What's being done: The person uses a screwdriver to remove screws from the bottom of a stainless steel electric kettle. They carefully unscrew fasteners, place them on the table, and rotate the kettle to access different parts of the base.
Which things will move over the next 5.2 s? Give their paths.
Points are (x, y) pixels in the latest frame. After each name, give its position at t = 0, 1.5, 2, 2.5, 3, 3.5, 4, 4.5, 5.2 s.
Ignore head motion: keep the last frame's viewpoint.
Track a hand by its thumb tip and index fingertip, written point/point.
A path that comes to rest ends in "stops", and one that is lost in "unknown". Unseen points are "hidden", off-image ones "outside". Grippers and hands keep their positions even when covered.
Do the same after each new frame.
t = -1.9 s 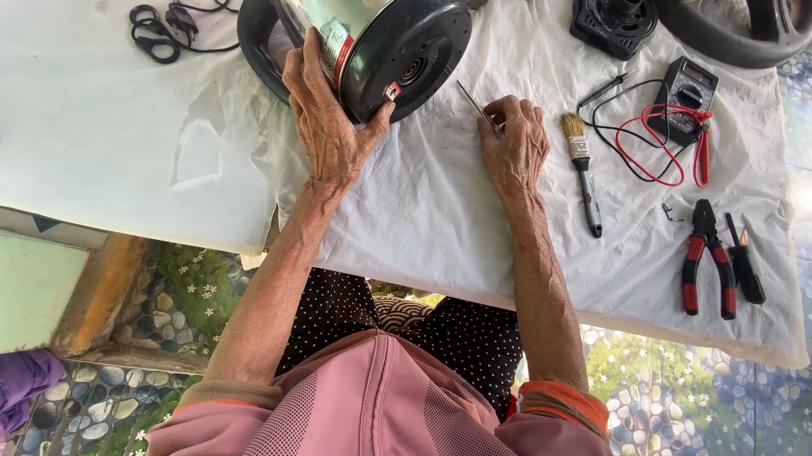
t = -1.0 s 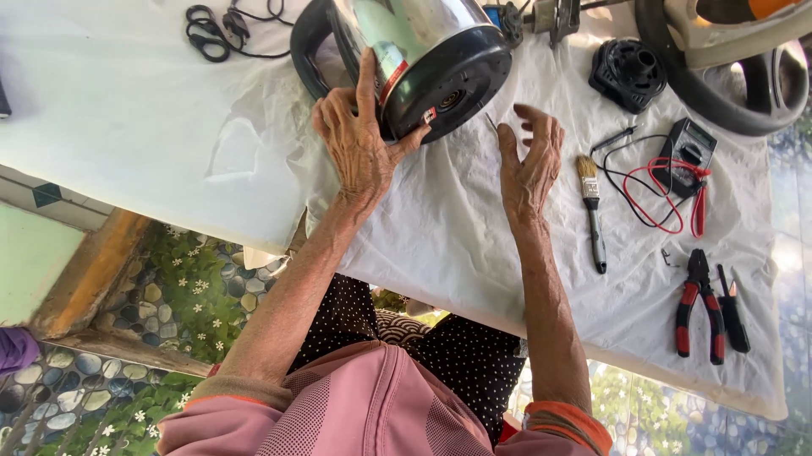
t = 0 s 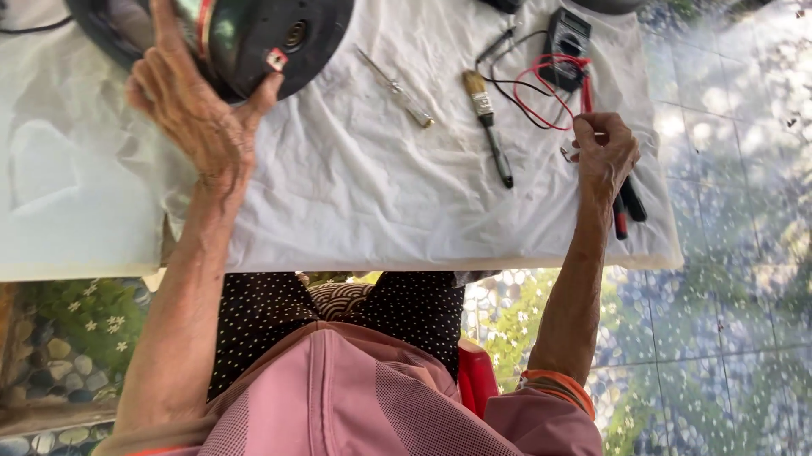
stainless steel electric kettle: (228, 32) (219, 22) (215, 21) (216, 14) (219, 19) (224, 24) (225, 32) (227, 35) (228, 39)
left hand: (282, 94)/(159, 4) (282, 71)/(147, 6) (276, 74)/(143, 2) (278, 71)/(142, 5) (276, 71)/(145, 5) (278, 72)/(149, 8) (279, 74)/(148, 8) (277, 71)/(153, 13) (283, 83)/(154, 14)
right hand: (579, 122)/(577, 120) (574, 151)/(572, 145) (496, 113)/(493, 103) (289, 84)/(290, 79) (268, 60)/(282, 55) (264, 58)/(282, 60) (278, 65)/(282, 65) (278, 64)/(278, 66) (272, 66)/(274, 65)

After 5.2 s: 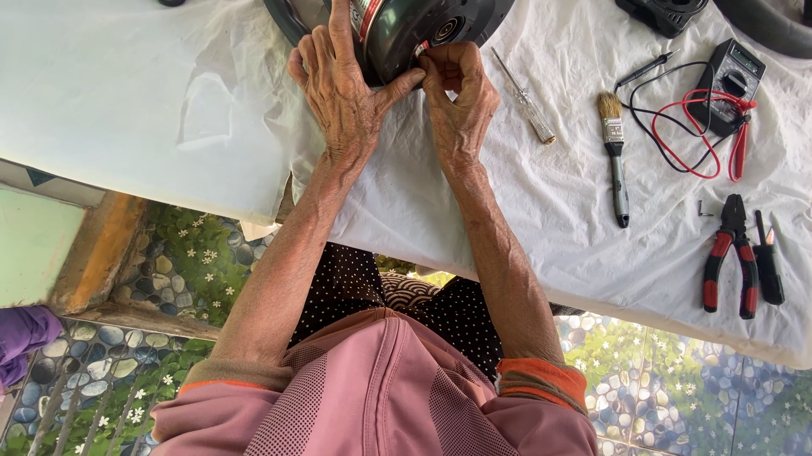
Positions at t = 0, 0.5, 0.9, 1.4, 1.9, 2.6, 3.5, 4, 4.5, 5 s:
clear-handled tester screwdriver: (524, 100) (524, 100) (524, 100) (524, 100) (524, 100) (471, 115) stops
right hand: (424, 59)/(427, 58) (424, 57)/(430, 60) (427, 55)/(432, 61) (427, 56)/(431, 55) (514, 95)/(532, 73) (480, 130)/(479, 113) (478, 127)/(476, 108) stops

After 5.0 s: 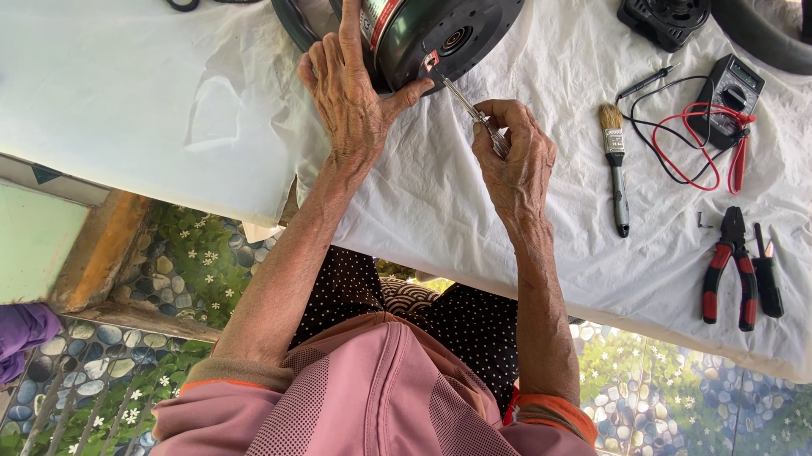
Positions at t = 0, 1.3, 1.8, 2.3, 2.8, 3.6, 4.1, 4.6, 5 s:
clear-handled tester screwdriver: (478, 117) (474, 117) (469, 113) (469, 113) (466, 116) (463, 116) (461, 114) (468, 112) (471, 111)
right hand: (482, 132)/(479, 114) (468, 131)/(476, 115) (469, 124)/(472, 114) (468, 121)/(470, 114) (460, 128)/(469, 118) (472, 109)/(465, 123) (467, 105)/(458, 121) (466, 121)/(471, 118) (467, 120)/(474, 113)

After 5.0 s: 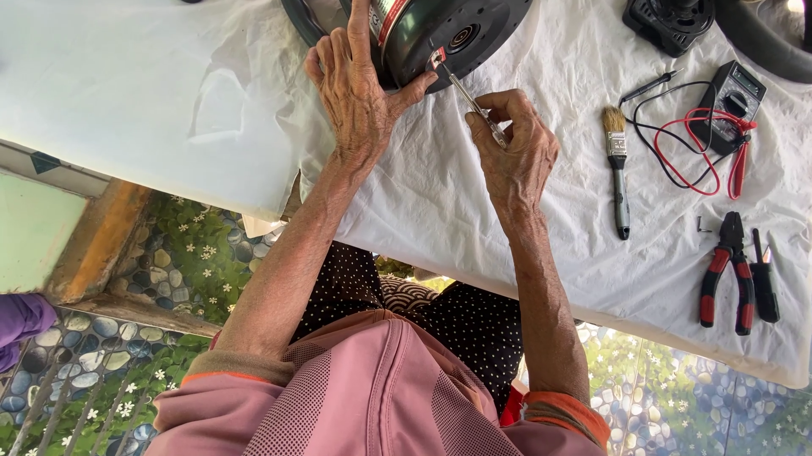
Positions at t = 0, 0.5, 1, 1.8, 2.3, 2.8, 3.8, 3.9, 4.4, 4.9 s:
right hand: (472, 118)/(479, 111) (476, 107)/(482, 105) (474, 107)/(490, 102) (474, 119)/(487, 106) (478, 108)/(482, 118) (480, 104)/(484, 117) (472, 109)/(478, 119) (471, 111)/(475, 121) (477, 108)/(481, 114) (484, 100)/(484, 110)

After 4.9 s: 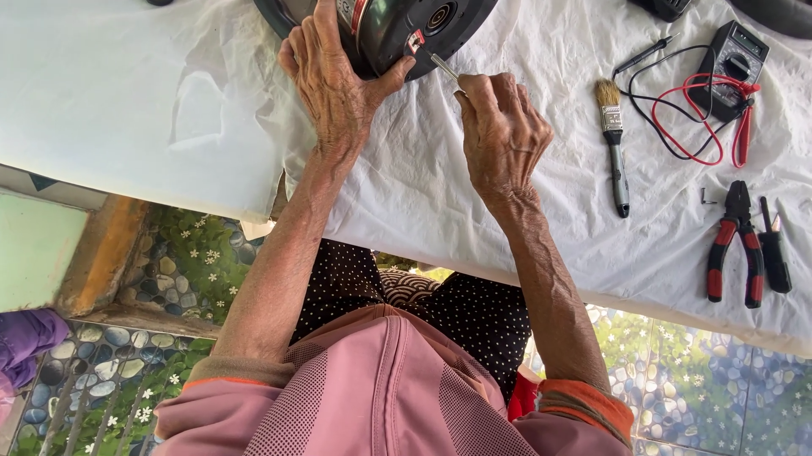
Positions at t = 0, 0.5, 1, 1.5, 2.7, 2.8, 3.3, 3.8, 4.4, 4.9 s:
stainless steel electric kettle: (383, 27) (381, 32) (383, 30) (383, 27) outside (384, 3) (386, 10) (386, 7) (387, 11) (386, 14)
right hand: (465, 82)/(465, 93) (449, 95)/(457, 96) (459, 106)/(468, 96) (461, 102)/(462, 91) (460, 104)/(452, 95) (457, 101)/(453, 96) (449, 98)/(454, 96) (457, 92)/(464, 97) (450, 94)/(458, 103) (446, 100)/(453, 101)

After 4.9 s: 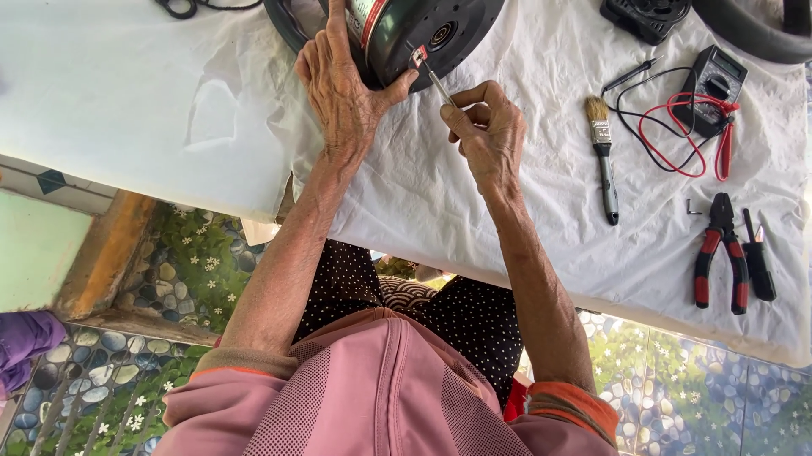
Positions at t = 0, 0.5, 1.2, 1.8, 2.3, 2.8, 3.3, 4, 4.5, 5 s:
stainless steel electric kettle: (391, 32) (394, 21) outside outside outside outside outside (435, 26) (444, 47) (424, 40)
clear-handled tester screwdriver: (448, 99) (463, 118) (523, 126) stops
small paintbrush: (603, 157) (603, 157) (603, 151) (658, 189) (647, 185) stops
left hand: (423, 71)/outside (428, 68)/outside (454, 116)/(446, 77) (434, 63)/(387, 9) (420, 59)/(386, 5) (420, 61)/(377, 4) (437, 60)/(408, 0) (368, 85)/(342, 55) unknown
right hand: (445, 110)/(451, 111) (470, 114)/(471, 120) (595, 156)/(628, 135) (631, 159)/(653, 127) (493, 3)/outside (496, 18)/outside (474, 46)/(495, 13) (466, 47)/(495, 17) (469, 49)/(492, 19) (456, 44)/(491, 8)

